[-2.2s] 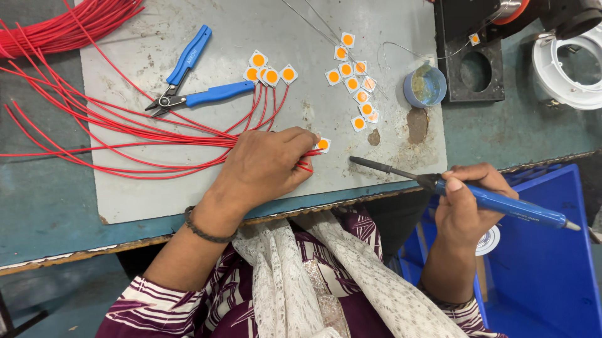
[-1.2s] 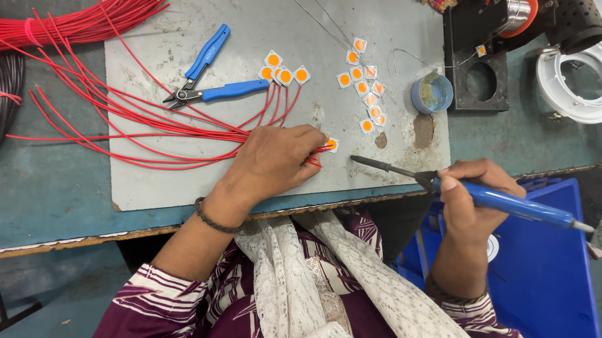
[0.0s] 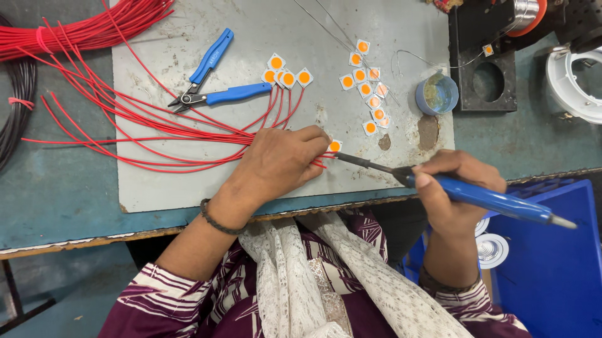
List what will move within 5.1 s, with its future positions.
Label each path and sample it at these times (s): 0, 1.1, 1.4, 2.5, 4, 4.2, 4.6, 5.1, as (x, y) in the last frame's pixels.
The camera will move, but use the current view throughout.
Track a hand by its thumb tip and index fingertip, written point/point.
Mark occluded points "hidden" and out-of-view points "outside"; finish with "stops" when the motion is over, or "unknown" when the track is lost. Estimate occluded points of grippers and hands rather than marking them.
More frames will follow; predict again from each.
blue soldering iron: (442, 185) (446, 183) (445, 181) (466, 159) (446, 182) (443, 180) (444, 176) (432, 183)
right hand: (420, 172)/(425, 169) (426, 173)/(426, 169) (426, 171)/(426, 169) (460, 172)/(475, 143) (430, 168)/(426, 165) (423, 164)/(420, 161) (419, 162)/(418, 157) (408, 171)/(408, 170)

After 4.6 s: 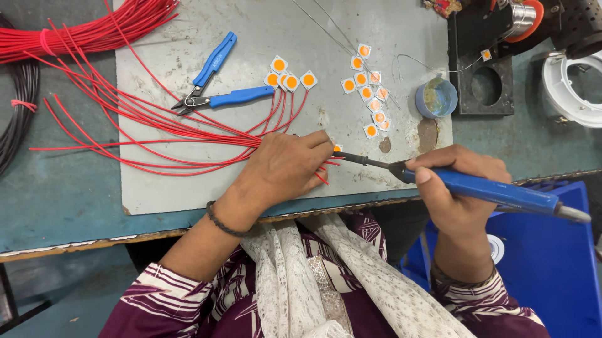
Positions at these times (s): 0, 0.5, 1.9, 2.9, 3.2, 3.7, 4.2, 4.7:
blue soldering iron: (442, 178) (431, 185) (488, 188) (370, 129) (368, 135) (400, 154) (486, 205) (478, 200)
white and orange LED chip: (337, 149) (337, 149) (319, 101) (316, 82) stops
white and orange LED chip: (371, 131) (371, 131) (371, 131) (347, 146) (346, 147) stops
left hand: (321, 170)/(320, 155) (322, 170)/(320, 156) (311, 139)/(308, 123) (319, 157)/(315, 149) (322, 165)/(319, 155) (327, 163)/(329, 152) stops
right hand: (419, 165)/(417, 160) (408, 174)/(407, 173) (482, 173)/(472, 171) (342, 154)/(358, 122) (345, 158)/(356, 127) (381, 162)/(394, 138) (488, 198)/(478, 192) (474, 189)/(468, 186)

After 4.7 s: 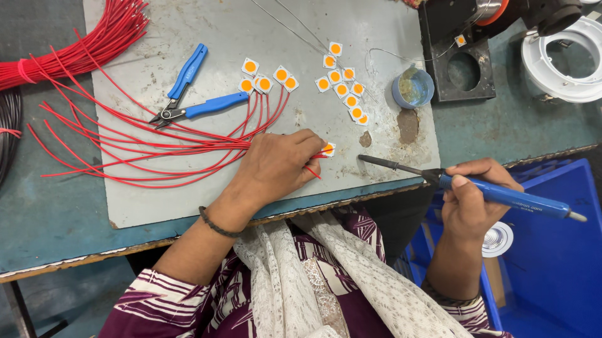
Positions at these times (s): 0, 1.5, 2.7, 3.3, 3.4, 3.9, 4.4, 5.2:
blue soldering iron: (468, 186) (425, 182) (426, 168) (461, 156) (451, 150) (379, 103) (371, 130) (352, 134)
loose bunch of red wires: (181, 146) (182, 144) (184, 147) (185, 145) (184, 145) (165, 145) (172, 146) (174, 146)
white and orange LED chip: (328, 149) (328, 149) (328, 149) (328, 149) (328, 147) (294, 79) (287, 67) (287, 67)
white and orange LED chip: (363, 119) (363, 119) (363, 119) (363, 119) (363, 119) (356, 113) (332, 142) (324, 146)
left hand: (315, 161)/(316, 150) (318, 165)/(320, 148) (319, 167)/(317, 152) (321, 165)/(318, 152) (320, 161)/(316, 151) (288, 116)/(285, 106) (304, 136)/(309, 121) (311, 160)/(307, 154)
right hand: (463, 175)/(457, 173) (406, 178)/(406, 169) (406, 165)/(403, 156) (450, 147)/(442, 142) (442, 144)/(438, 131) (355, 122)/(369, 91) (345, 149)/(356, 121) (332, 157)/(339, 127)

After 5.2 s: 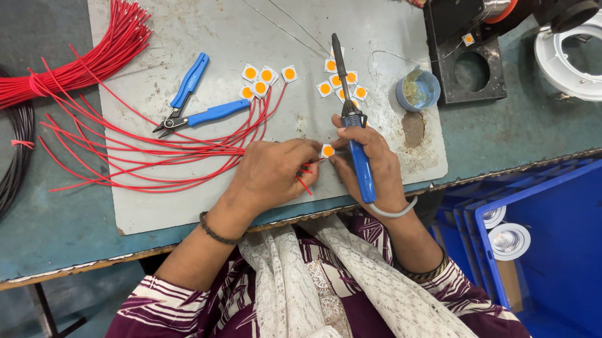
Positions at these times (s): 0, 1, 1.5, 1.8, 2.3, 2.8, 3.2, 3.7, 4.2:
blue soldering iron: (356, 138) (450, 177) (437, 174) (431, 176) (441, 182) (460, 172) (394, 127) (358, 130) (371, 134)
white and orange LED chip: (327, 150) (331, 150) (331, 150) (331, 150) (331, 150) (331, 151) (305, 92) stops
white and orange LED chip: (350, 123) (350, 123) (350, 123) (350, 123) (350, 123) (350, 123) (363, 126) (331, 140) (332, 143)
left hand: (315, 164)/(311, 158) (316, 163)/(321, 149) (318, 165)/(324, 150) (318, 164)/(323, 151) (318, 167)/(325, 148) (316, 164)/(322, 152) (303, 140)/(296, 119) (306, 132)/(305, 120) (304, 142)/(299, 137)
right hand: (336, 160)/(343, 131) (449, 169)/(445, 163) (428, 164)/(426, 160) (419, 171)/(417, 167) (426, 174)/(427, 169) (454, 159)/(449, 156) (388, 139)/(387, 119) (343, 148)/(347, 122) (353, 145)/(363, 121)

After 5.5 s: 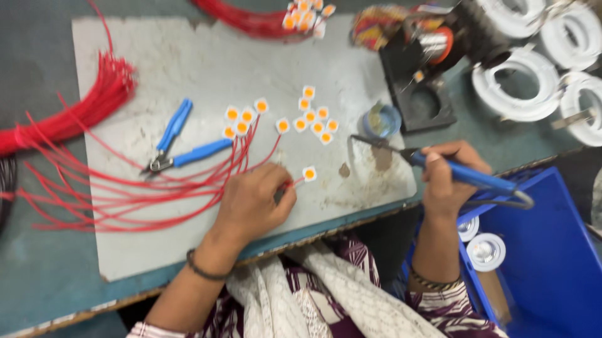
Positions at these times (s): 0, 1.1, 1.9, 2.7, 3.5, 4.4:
blue soldering iron: (442, 167) (433, 157) (459, 157) (435, 190) (413, 198) (413, 203)
left hand: (292, 187)/(286, 185) (290, 186)/(287, 183) (293, 186)/(290, 183) (302, 197)/(300, 185) (300, 202)/(298, 188) (303, 203)/(298, 190)
right hand: (436, 154)/(431, 154) (425, 146)/(420, 145) (478, 146)/(465, 148) (448, 178)/(436, 185) (408, 187)/(403, 187) (403, 191)/(401, 191)

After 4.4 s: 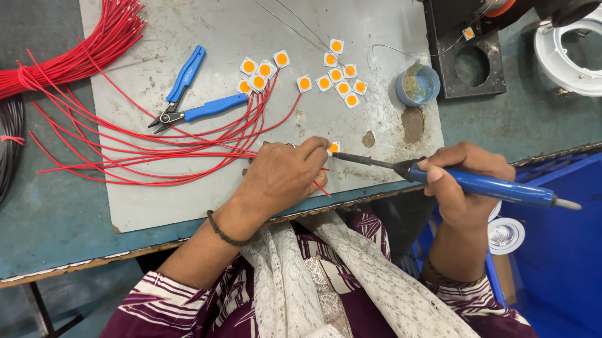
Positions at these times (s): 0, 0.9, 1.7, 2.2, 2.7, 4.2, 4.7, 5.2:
blue soldering iron: (442, 177) (445, 176) (449, 177) (416, 167) (411, 155) (361, 75) (368, 111) (343, 113)
loose bunch of red wires: (183, 150) (185, 152) (177, 148) (172, 147) (177, 148) (160, 144) (150, 150) (163, 143)
white and orange LED chip: (334, 148) (334, 148) (322, 141) (315, 141) (315, 141) (299, 120) hidden hidden
white and orange LED chip: (352, 100) (352, 100) (352, 100) (352, 100) (352, 100) hidden (323, 115) (321, 124)
left hand: (320, 171)/(316, 157) (324, 171)/(317, 158) (309, 157)/(304, 154) (304, 156)/(303, 144) (308, 158)/(303, 147) (292, 132)/(286, 128) (268, 106)/(265, 95) (296, 135)/(293, 127)
right hand: (433, 165)/(430, 164) (433, 164)/(432, 161) (438, 163)/(437, 161) (399, 159)/(398, 154) (391, 146)/(392, 144) (346, 88)/(343, 65) (354, 131)/(352, 100) (328, 135)/(332, 108)

